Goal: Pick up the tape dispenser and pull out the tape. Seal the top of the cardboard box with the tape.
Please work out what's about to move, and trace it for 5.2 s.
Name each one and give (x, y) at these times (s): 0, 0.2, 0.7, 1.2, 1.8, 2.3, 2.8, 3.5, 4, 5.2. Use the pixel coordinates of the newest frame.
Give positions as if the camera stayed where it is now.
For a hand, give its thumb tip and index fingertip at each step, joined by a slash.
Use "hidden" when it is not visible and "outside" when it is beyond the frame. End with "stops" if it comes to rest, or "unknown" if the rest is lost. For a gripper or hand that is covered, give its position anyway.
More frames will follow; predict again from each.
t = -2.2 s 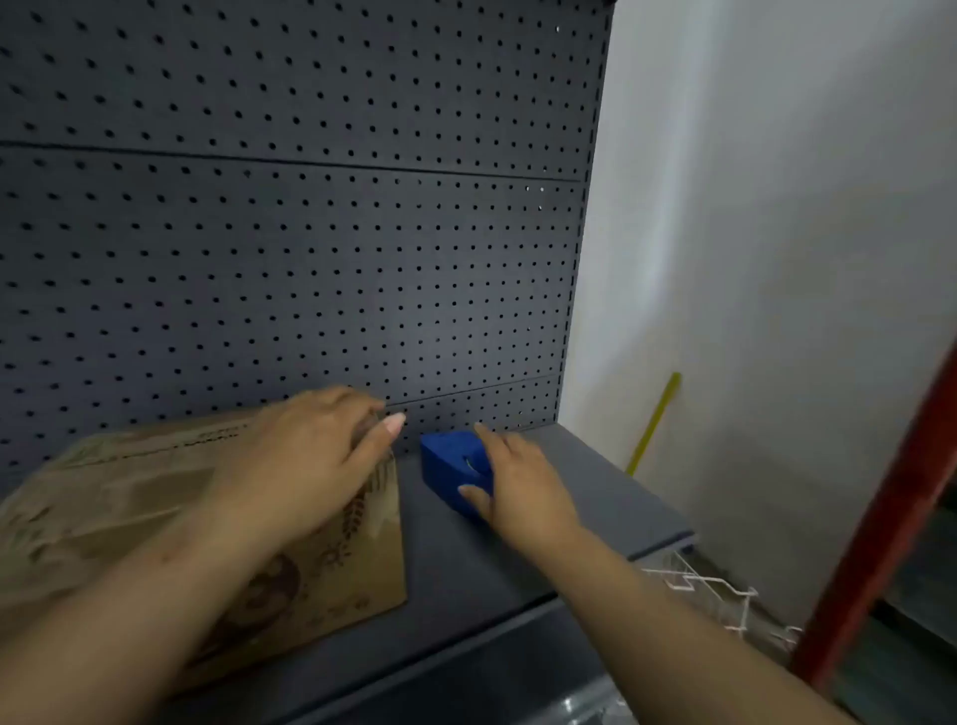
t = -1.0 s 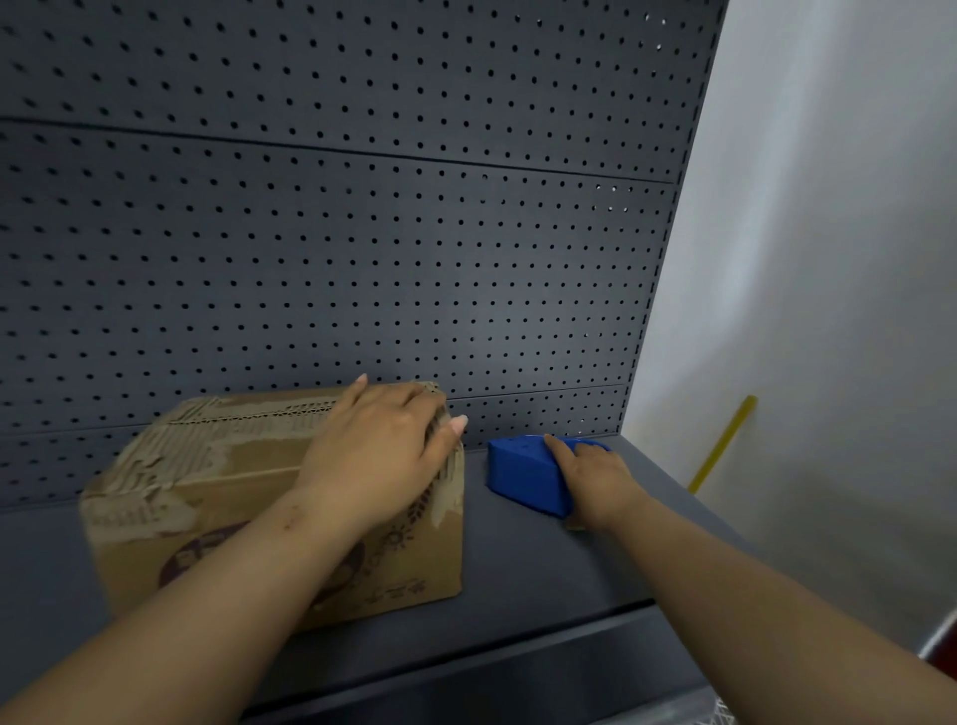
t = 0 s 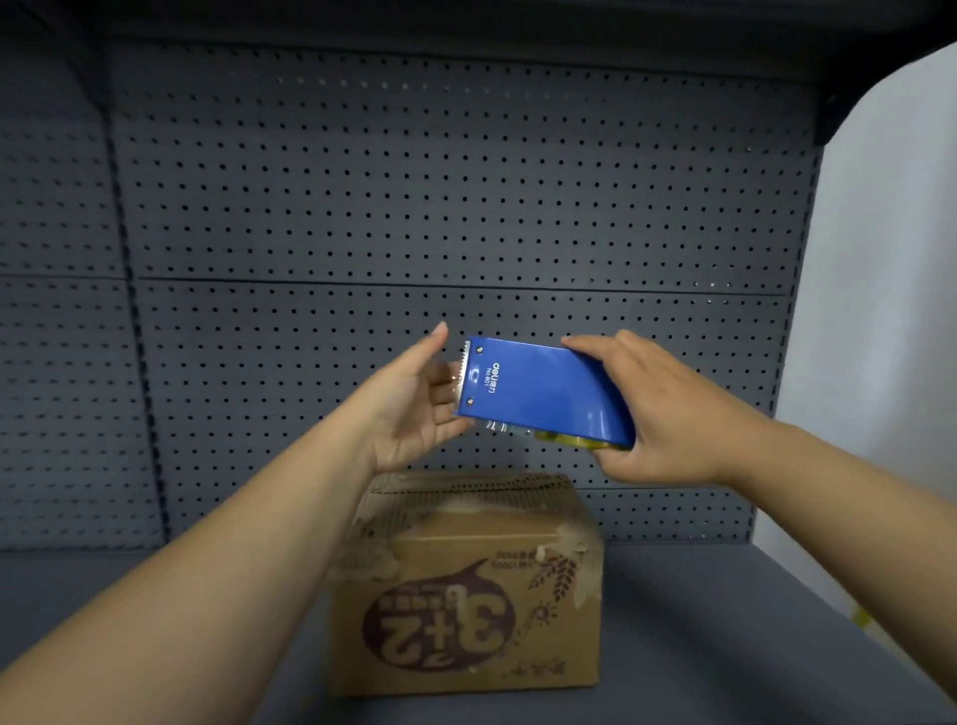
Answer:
blue tape dispenser with clear tape roll: (544, 392) (516, 388) (460, 385) (496, 369) (548, 427) (515, 446) (513, 456) (523, 456) (610, 462) (669, 490)
left hand: (451, 326)/(487, 372) (422, 327)/(446, 367) (398, 365)/(411, 371) (393, 337)/(399, 340) (354, 444)/(352, 448) (345, 482)/(340, 494) (343, 510)/(353, 509) (430, 481)/(428, 463) (427, 486)/(426, 466) (538, 492)/(534, 471)
right hand: (584, 447)/(557, 340) (553, 444)/(527, 334) (519, 431)/(464, 325) (551, 420)/(511, 309) (587, 459)/(535, 372) (546, 475)/(501, 395) (546, 475)/(496, 400) (564, 478)/(499, 408) (650, 487)/(588, 420) (702, 522)/(645, 446)

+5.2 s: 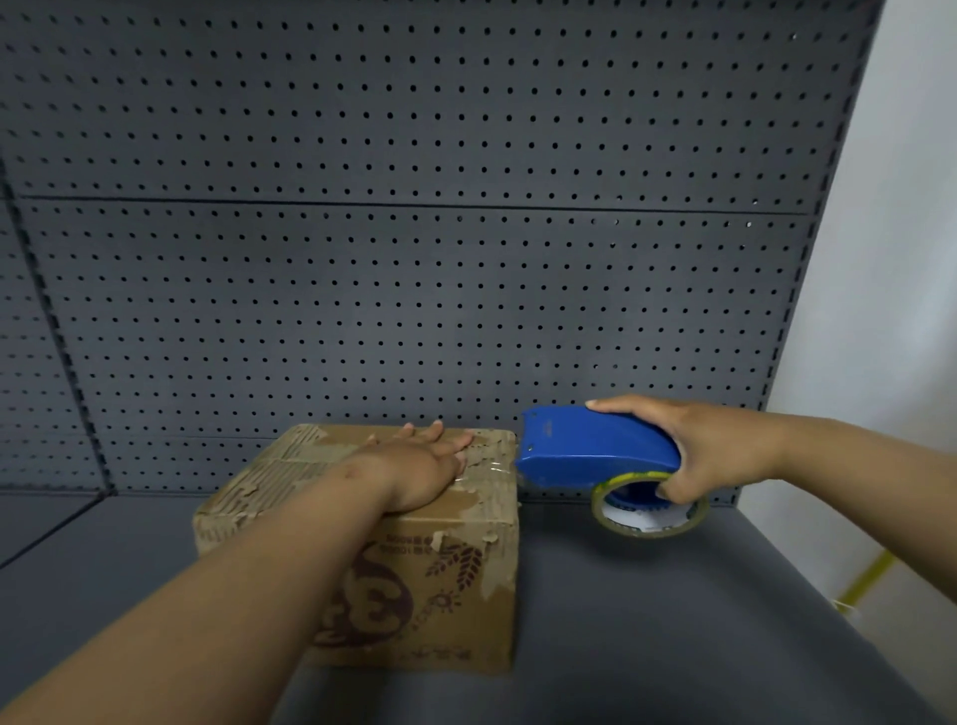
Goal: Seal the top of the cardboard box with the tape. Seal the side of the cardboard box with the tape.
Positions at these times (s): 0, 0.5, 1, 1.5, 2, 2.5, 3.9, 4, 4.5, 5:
blue tape dispenser with clear tape roll: (606, 454) (653, 464) (616, 481) (671, 513) (657, 390) (571, 314) outside outside outside (53, 463)
left hand: (463, 450)/(470, 425) (464, 450)/(469, 427) (464, 451)/(471, 426) (465, 452)/(471, 427) (512, 443)/(544, 444) (516, 400)/(538, 401) (183, 277)/(174, 277) (162, 244)/(139, 252) (214, 250)/(216, 267) (313, 391)/(322, 401)
right hand: (649, 493)/(584, 400) (702, 515)/(626, 415) (639, 495)/(562, 438) (675, 522)/(594, 468) (666, 418)/(643, 333) (578, 361)/(582, 249) outside outside outside (43, 537)/(65, 386)

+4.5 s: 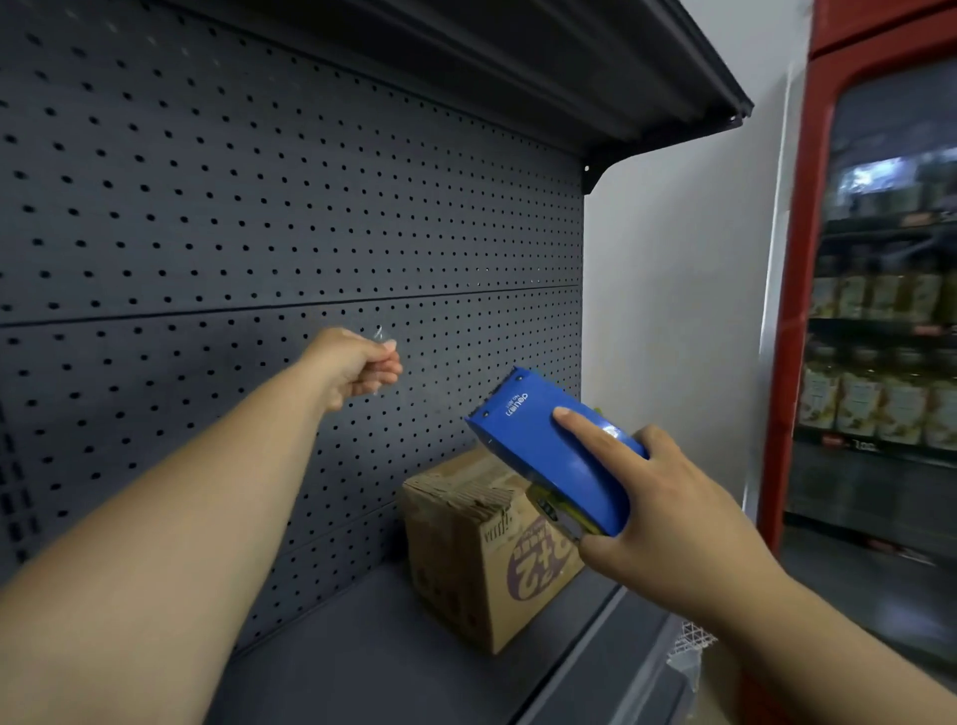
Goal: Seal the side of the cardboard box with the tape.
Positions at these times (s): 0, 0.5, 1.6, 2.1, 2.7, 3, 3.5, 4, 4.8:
blue tape dispenser with clear tape roll: (558, 456) (493, 498) (497, 519) (543, 569) (575, 632) (555, 620) (568, 601) (634, 569) (684, 528)
left hand: (395, 345)/(397, 358) (406, 454)/(407, 462) (458, 490)/(470, 472) (455, 492)/(472, 474) (512, 488)/(470, 470) (520, 508)/(466, 471) (517, 511)/(467, 473) (517, 497)/(503, 478) (526, 565)/(492, 487)
right hand: (566, 527)/(556, 400) (501, 554)/(485, 441) (498, 578)/(493, 470) (544, 641)/(545, 514) (567, 694)/(553, 566) (541, 651)/(537, 562) (554, 628)/(543, 549) (613, 593)/(617, 505) (675, 571)/(678, 468)

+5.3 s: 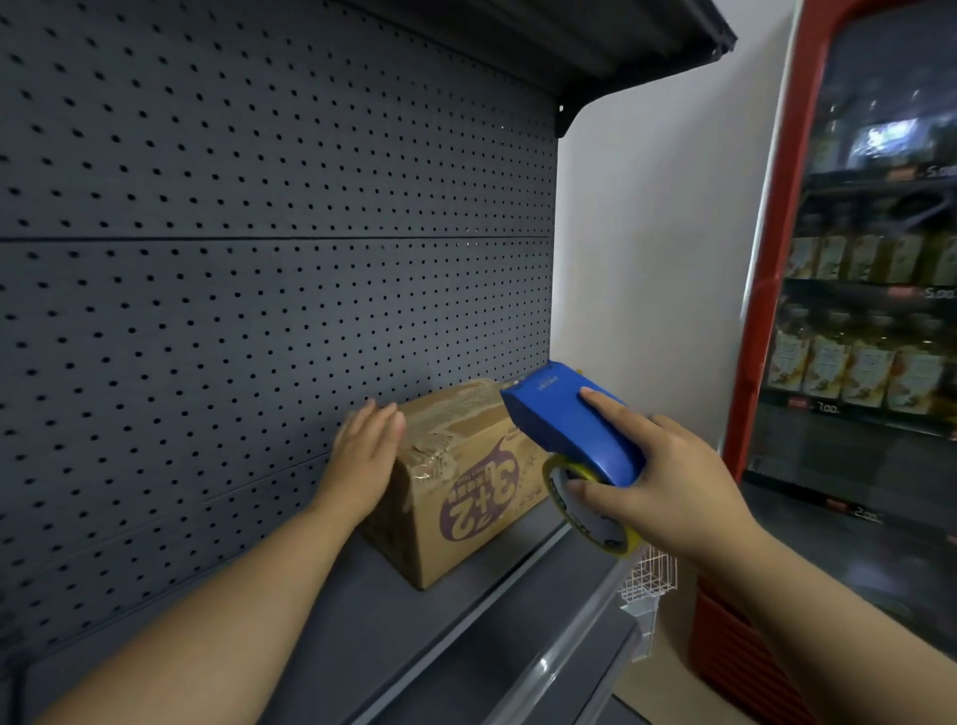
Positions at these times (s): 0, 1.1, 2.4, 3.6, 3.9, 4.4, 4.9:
blue tape dispenser with clear tape roll: (574, 433) (529, 319) (585, 369) (591, 397) (592, 408) (643, 435) (612, 434)
left hand: (401, 410)/(394, 399) (495, 318)/(491, 330) (480, 349)/(472, 357) (507, 376)/(494, 397) (506, 380)/(492, 396) (504, 380)/(480, 395) (522, 366)/(492, 378)
right hand: (567, 477)/(576, 379) (530, 360)/(535, 284) (577, 389)/(573, 334) (586, 410)/(586, 359) (584, 423)/(593, 369) (642, 462)/(626, 394) (607, 443)/(589, 397)

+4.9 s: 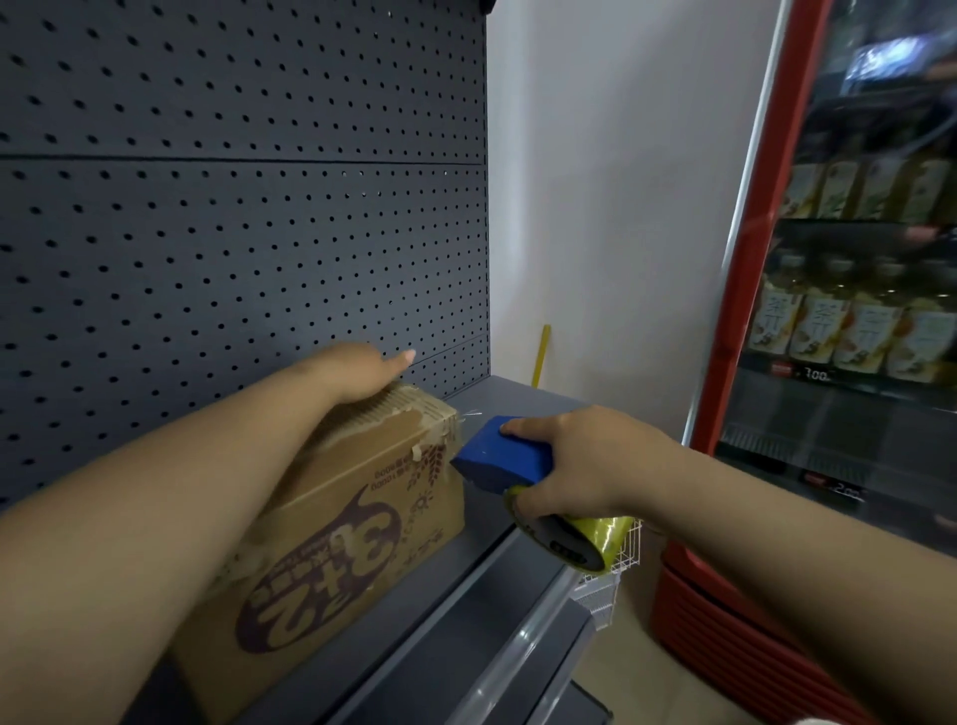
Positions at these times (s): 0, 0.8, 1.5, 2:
blue tape dispenser with clear tape roll: (520, 468) (534, 445) (528, 392) (475, 398)
left hand: (413, 353)/(384, 366) (412, 392)/(385, 372) (408, 384)/(392, 367) (346, 361)/(340, 393)
right hand: (508, 487)/(493, 407) (514, 462)/(495, 394) (513, 404)/(530, 350) (485, 418)/(477, 375)

